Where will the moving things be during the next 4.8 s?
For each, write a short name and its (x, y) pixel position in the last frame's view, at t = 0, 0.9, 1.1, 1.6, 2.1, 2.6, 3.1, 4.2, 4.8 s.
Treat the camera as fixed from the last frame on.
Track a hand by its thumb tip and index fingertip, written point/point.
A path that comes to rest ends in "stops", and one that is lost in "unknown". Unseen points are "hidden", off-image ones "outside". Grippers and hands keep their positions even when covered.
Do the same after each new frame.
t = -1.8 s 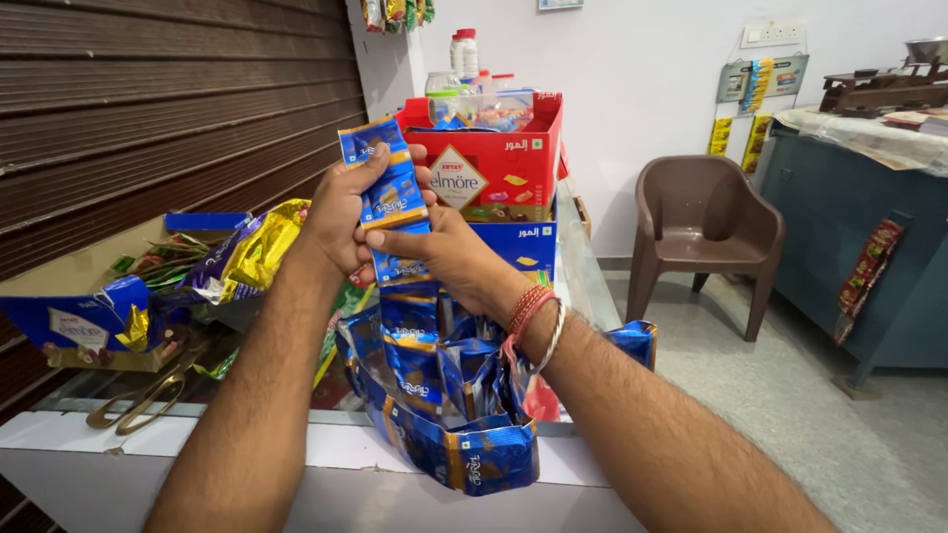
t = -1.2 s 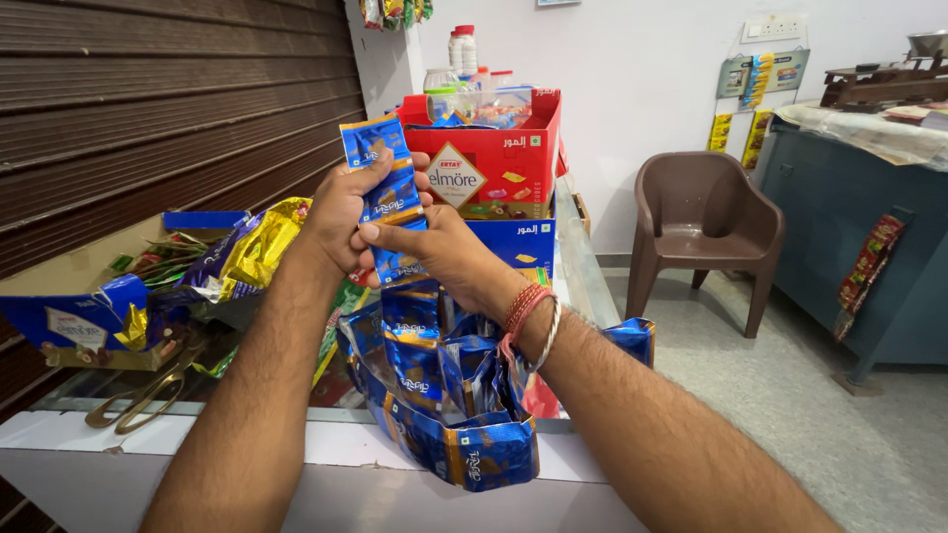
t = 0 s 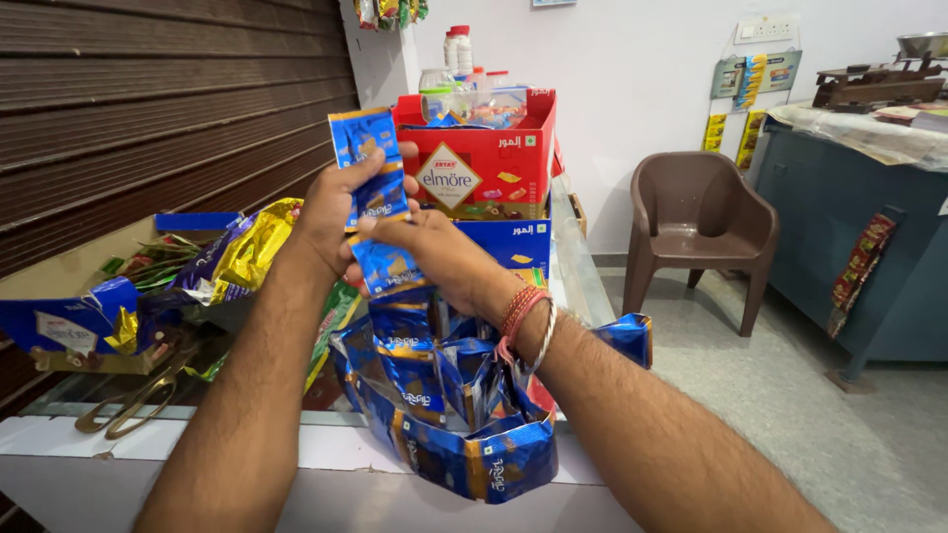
small stack of blue sachets: hidden (365, 177) (366, 181) (361, 180) (368, 184) (389, 193) (397, 199) (381, 179) (340, 160)
left hand: (377, 150)/(408, 151) (365, 146)/(398, 156) (367, 147)/(400, 156) (363, 150)/(395, 160) (383, 153)/(401, 173) (429, 194)/(438, 189) (437, 220)/(449, 202) (413, 179)/(429, 185) (379, 153)/(391, 158)
right hand: (367, 230)/(354, 248) (359, 245)/(357, 276) (358, 254)/(354, 276) (356, 266)/(347, 281) (418, 166)/(415, 199) (448, 149)/(440, 175) (460, 141)/(452, 166) (460, 136)/(452, 150) (395, 191)/(407, 183)

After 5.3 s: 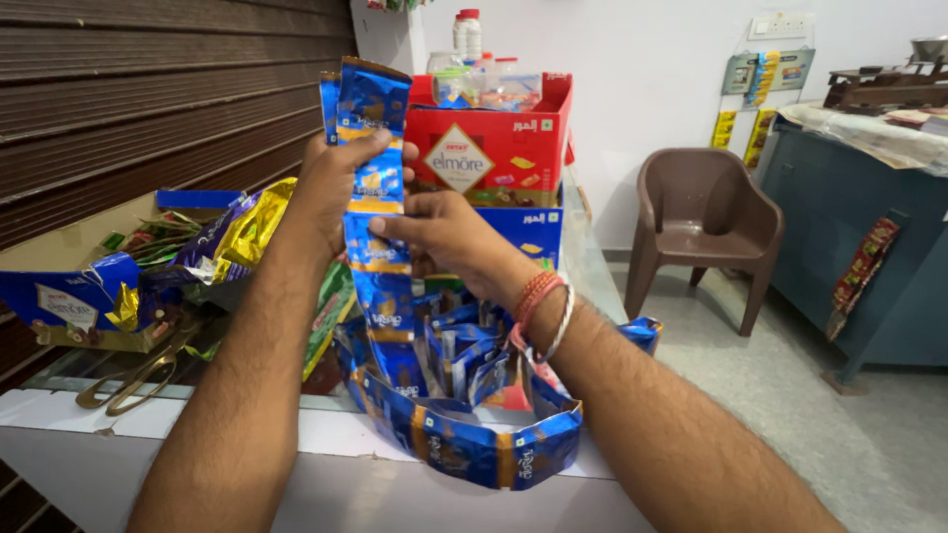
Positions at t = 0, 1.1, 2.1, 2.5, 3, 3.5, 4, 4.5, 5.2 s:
long strip of blue sachets: (415, 360) (422, 365) (427, 372) (432, 374) (425, 372) (430, 372) (444, 376) (447, 376) (452, 376)
small stack of blue sachets: (335, 126) (352, 142) (376, 152) (383, 161) (360, 156) (368, 168) (374, 173) stops
left hand: (383, 134)/(394, 134) (402, 138)/(410, 136) (388, 123)/(418, 133) (391, 125)/(424, 135) (365, 119)/(394, 130) (377, 133)/(402, 145) (389, 143)/(413, 154) (390, 146)/(415, 158) (394, 150)/(420, 163)
right hand: (375, 226)/(374, 231) (372, 238)/(365, 233) (365, 246)/(361, 233) (360, 264)/(353, 244) (372, 226)/(363, 245) (368, 237)/(366, 254) (368, 253)/(362, 272) (367, 261)/(359, 274) (371, 265)/(370, 283)

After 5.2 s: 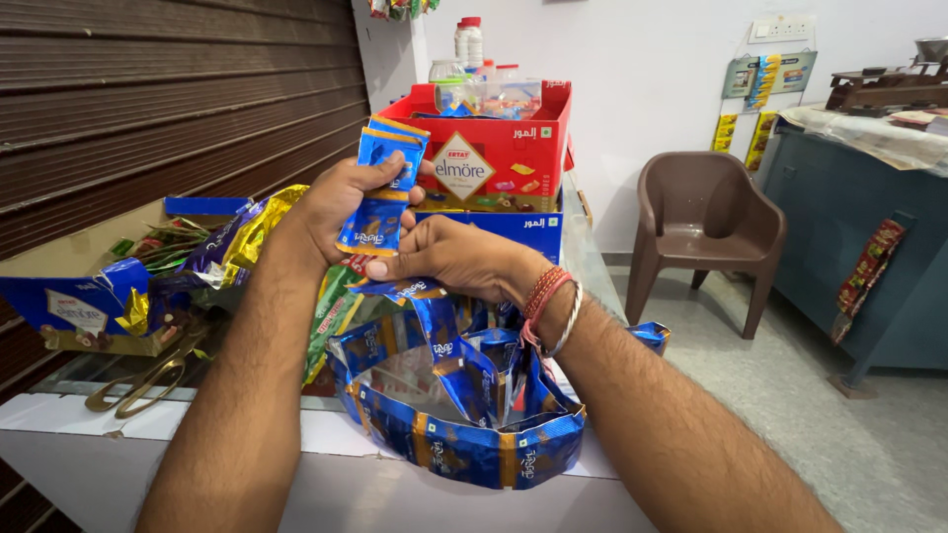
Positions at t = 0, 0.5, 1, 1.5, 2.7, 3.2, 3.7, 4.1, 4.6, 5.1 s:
long strip of blue sachets: (455, 378) (453, 378) (457, 376) (461, 376) (452, 367) (445, 342) (441, 339) (442, 329) stops
small stack of blue sachets: (382, 184) (372, 178) (361, 177) (374, 182) (353, 172) (392, 188) (392, 180) (349, 142) (310, 124) (315, 121)
left hand: (397, 156)/(423, 169) (383, 150)/(408, 159) (368, 141)/(394, 155) (390, 154)/(415, 166) (363, 137)/(382, 149) (422, 164)/(446, 177) (424, 184)/(440, 161) (384, 151)/(389, 143) (349, 125)/(346, 117) (366, 126)/(362, 106)
right hand: (376, 268)/(374, 286) (372, 257)/(374, 280) (382, 238)/(381, 260) (373, 261)/(376, 287) (400, 198)/(394, 224) (468, 139)/(458, 157) (484, 133)/(466, 153) (416, 178)/(416, 183) (388, 212)/(387, 220) (372, 227)/(370, 227)

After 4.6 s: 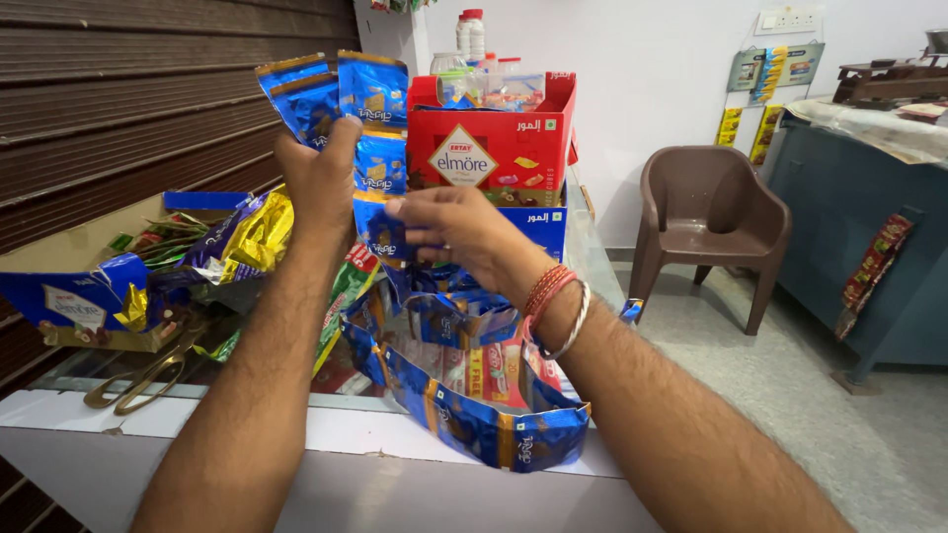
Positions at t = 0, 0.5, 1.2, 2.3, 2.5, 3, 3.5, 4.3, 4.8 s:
small stack of blue sachets: (311, 116) (315, 112) (332, 117) (338, 124) (336, 126) (372, 148) (382, 155) stops
left hand: (350, 117)/(348, 108) (368, 117)/(364, 97) (394, 121)/(380, 88) (402, 132)/(397, 97) (408, 139)/(401, 106) (401, 130)/(417, 122) (402, 138)/(420, 135) (406, 146)/(425, 142) (407, 147)/(423, 143)
right hand: (391, 206)/(390, 214) (374, 221)/(372, 221) (380, 219)/(374, 210) (380, 221)/(377, 217) (376, 232)/(369, 226) (371, 239)/(370, 230) (372, 253)/(369, 238) (380, 280)/(368, 268) (388, 279)/(381, 271)

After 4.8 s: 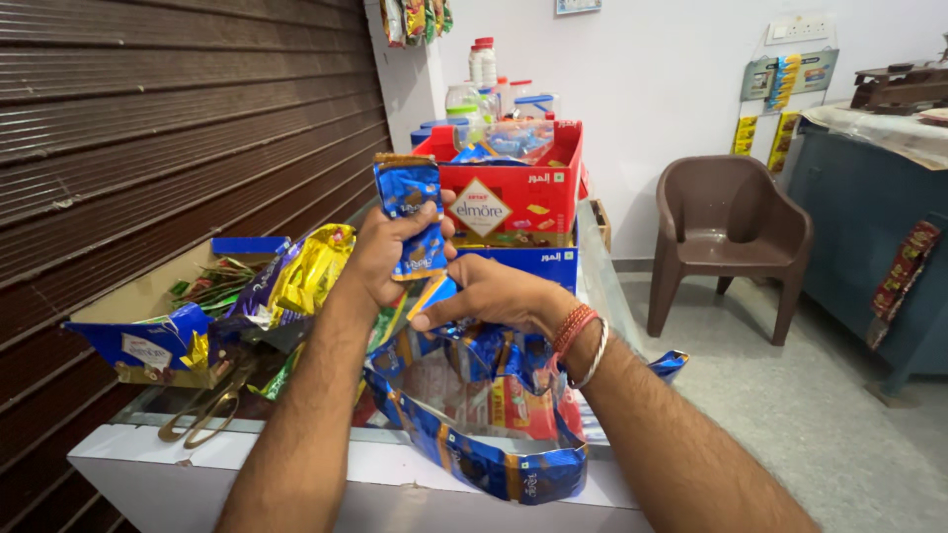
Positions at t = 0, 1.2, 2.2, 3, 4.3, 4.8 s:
small stack of blue sachets: (413, 216) (416, 225) (365, 202) (363, 202) (392, 211) (398, 216)
left hand: (430, 205)/(444, 198) (425, 207)/(440, 209) (416, 204)/(400, 181) (426, 208)/(404, 177) (374, 183)/(441, 184) (375, 183)/(436, 187)
right hand: (419, 325)/(412, 316) (449, 214)/(445, 214) (438, 223)/(448, 226) (453, 256)/(447, 262) (452, 247)/(457, 246) (445, 261)/(454, 292)

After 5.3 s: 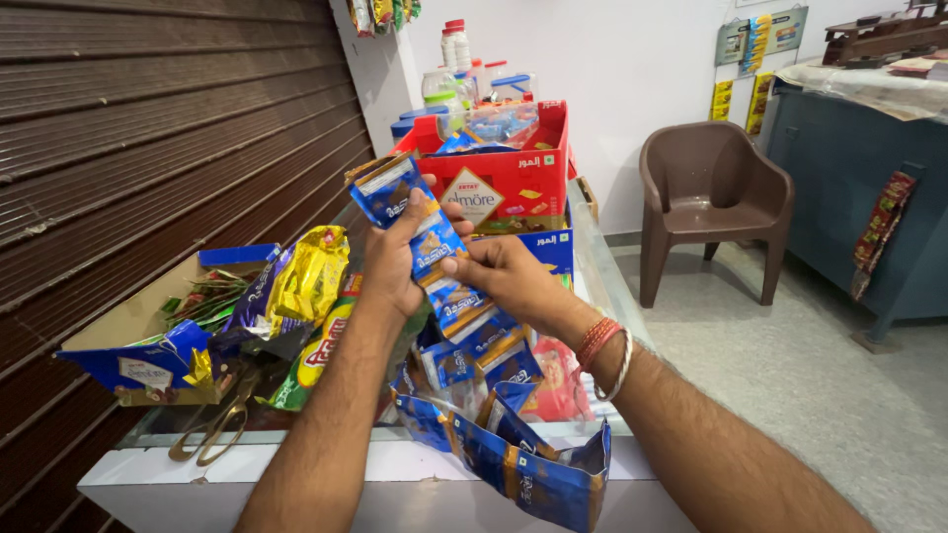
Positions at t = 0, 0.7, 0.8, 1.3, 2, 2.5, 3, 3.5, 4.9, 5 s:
small stack of blue sachets: (403, 212) (404, 215) (405, 215) (405, 218) (402, 216) (404, 215) (402, 215) (390, 215) (458, 239) (458, 239)
left hand: (416, 193)/(431, 182) (412, 191)/(427, 182) (415, 192)/(428, 181) (422, 196)/(429, 186) (417, 193)/(423, 186) (419, 192)/(425, 185) (409, 192)/(426, 189) (395, 193)/(402, 186) (479, 218)/(481, 202) (482, 222)/(483, 204)
right hand: (447, 266)/(447, 285) (447, 265)/(446, 280) (446, 263)/(453, 286) (447, 263)/(445, 278) (446, 259)/(443, 262) (440, 276)/(441, 283) (441, 271)/(440, 275) (439, 264)/(443, 265) (507, 191)/(509, 204) (509, 191)/(508, 203)

